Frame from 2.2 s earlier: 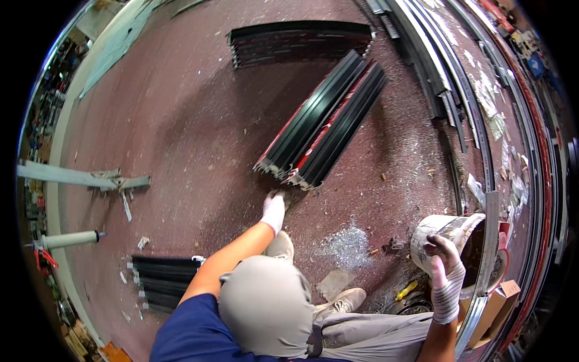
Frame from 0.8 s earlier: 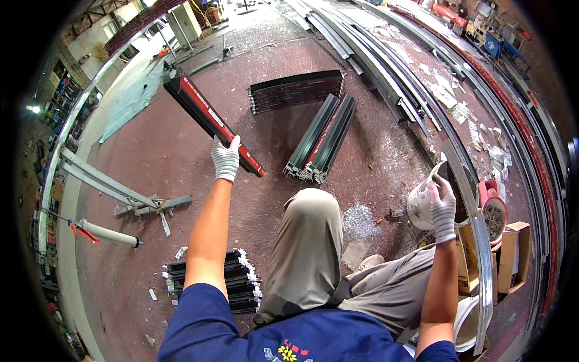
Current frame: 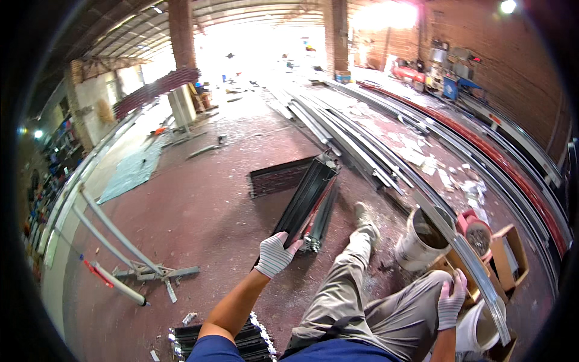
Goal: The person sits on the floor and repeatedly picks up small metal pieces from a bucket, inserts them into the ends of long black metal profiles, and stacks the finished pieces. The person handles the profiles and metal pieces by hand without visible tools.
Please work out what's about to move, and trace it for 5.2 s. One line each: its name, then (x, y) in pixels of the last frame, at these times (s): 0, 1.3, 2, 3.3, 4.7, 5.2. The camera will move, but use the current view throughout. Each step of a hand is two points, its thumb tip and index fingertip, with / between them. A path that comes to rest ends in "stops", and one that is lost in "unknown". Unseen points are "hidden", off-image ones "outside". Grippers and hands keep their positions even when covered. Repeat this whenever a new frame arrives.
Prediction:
black metal profile with red film: (300, 205) (356, 308) (357, 302) stops
left hand: (299, 242)/(287, 241) (349, 318)/(348, 311) (349, 313)/(349, 306) (354, 311)/(354, 306) stops
right hand: (449, 284)/(455, 273) (415, 318)/(421, 320) (421, 318)/(423, 319) (426, 312)/(425, 311) (434, 308)/(438, 300) (428, 312)/(431, 305)

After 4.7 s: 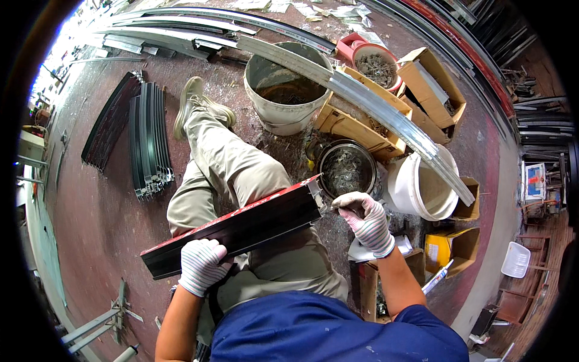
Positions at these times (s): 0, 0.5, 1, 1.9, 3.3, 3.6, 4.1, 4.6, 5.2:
silver metal corner bracket: hidden hidden hidden (427, 156) (380, 182) (332, 209) (333, 207) (325, 208) (324, 211)
small metal pin: (331, 209) (320, 220) (322, 218) hidden hidden hidden hidden hidden hidden
right hand: (340, 212)/(340, 201) (331, 224)/(328, 217) (334, 223)/(330, 216) (417, 164)/(430, 152) (390, 191)/(380, 176) (342, 213)/(337, 201) (342, 215)/(338, 199) (331, 212)/(328, 202) (364, 214)/(355, 184)

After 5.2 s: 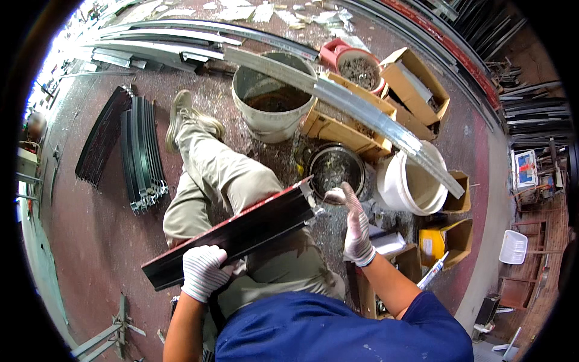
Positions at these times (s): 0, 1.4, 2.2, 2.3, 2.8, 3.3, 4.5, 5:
silver metal corner bracket: hidden (346, 147) (313, 187) (312, 186) (310, 188) stops
right hand: (355, 212)/(344, 183) (359, 148)/(352, 141) (326, 185)/(320, 179) (324, 183)/(320, 180) (316, 187)/(312, 183) (345, 156)/(327, 166) (327, 192)/(332, 186) (343, 184)/(344, 183)

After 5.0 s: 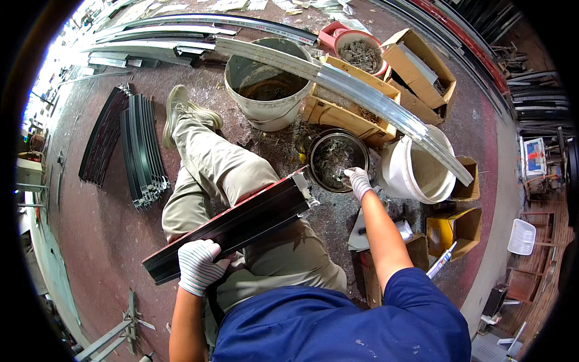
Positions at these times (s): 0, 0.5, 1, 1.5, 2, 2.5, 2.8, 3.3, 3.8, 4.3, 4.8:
black metal profile with red film: (230, 228) (227, 229) (226, 229) (226, 230) (228, 232) (219, 222) (218, 217) (219, 216) (218, 216) (181, 226) (59, 281)
silver metal corner bracket: (313, 203) (308, 202) (309, 203) (307, 203) (307, 203) (293, 192) (289, 189) (286, 189) (287, 189) (263, 170) (173, 246)
silver metal corner bracket: (299, 181) (295, 181) (296, 182) (294, 182) (292, 180) (281, 168) (277, 166) (275, 165) (275, 165) (244, 150) (155, 228)
small metal pin: hidden hidden hidden (337, 175) (344, 166) (314, 149) (297, 156) (288, 165) (285, 168) hidden hidden
left hand: (231, 257)/(214, 258) (231, 257)/(214, 260) (230, 258)/(214, 260) (229, 258)/(213, 262) (229, 257)/(212, 259) (217, 252)/(200, 252) (212, 250)/(205, 246) (210, 250)/(202, 246) (211, 250)/(200, 247) (197, 247)/(187, 243) (45, 283)/(51, 278)
right hand: (342, 171)/(344, 169) (347, 164)/(349, 163) (341, 168)/(341, 163) (341, 168)/(341, 166) (347, 166)/(344, 161) (320, 149)/(319, 148) (301, 158)/(298, 153) (293, 163)/(289, 162) (293, 175)/(284, 165) (318, 171)/(319, 151) (309, 163)/(308, 144)

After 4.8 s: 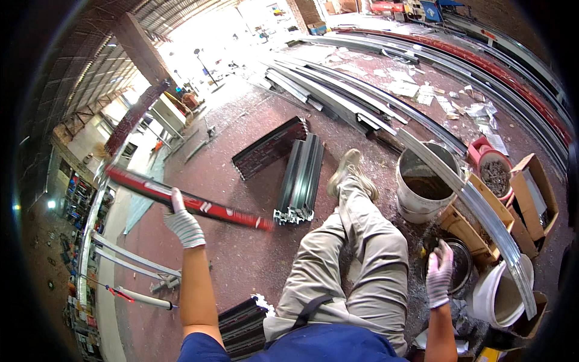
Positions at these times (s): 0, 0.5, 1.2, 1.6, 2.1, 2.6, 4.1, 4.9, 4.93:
black metal profile with red film: (188, 202) (332, 256) (346, 271) (355, 271) stops
silver metal corner bracket: (328, 255) (222, 255) (264, 270) (261, 264) stops
silver metal corner bracket: (324, 237) (219, 243) (270, 258) stops
small metal pin: hidden hidden hidden hidden hidden (455, 266) (428, 248) (424, 247) (423, 247)
left hand: (174, 191)/(181, 193) (286, 242)/(305, 250) (349, 262)/(343, 261) (339, 261)/(333, 260) (333, 262)/(327, 259) (335, 261)/(327, 259) stops
right hand: (433, 257)/(439, 242) (366, 259)/(374, 235) (412, 252)/(416, 245) (434, 274)/(439, 271) (438, 274)/(441, 274) (455, 266)/(459, 262) (431, 251)/(430, 242) (425, 252)/(424, 243) (425, 252)/(424, 242)

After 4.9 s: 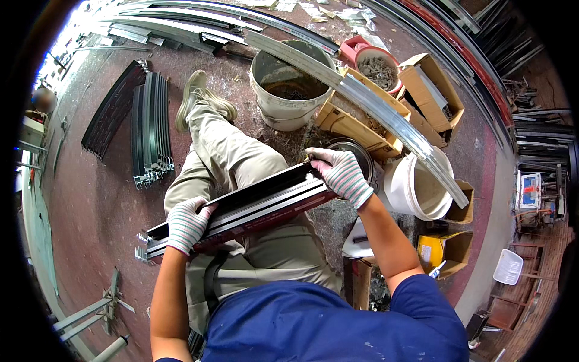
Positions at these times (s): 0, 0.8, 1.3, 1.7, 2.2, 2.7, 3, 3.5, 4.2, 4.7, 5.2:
silver metal corner bracket: hidden hidden hidden hidden hidden hidden hidden hidden (426, 152) (432, 156) (383, 161)
right hand: (313, 163)/(308, 151) (316, 169)/(307, 155) (314, 161)/(312, 155) (326, 153)/(322, 147) (320, 159)/(316, 154) (315, 160)/(312, 154) (308, 163)/(304, 158) (388, 137)/(397, 127) (419, 160)/(433, 146) (424, 162)/(440, 150) (385, 177)/(391, 152)

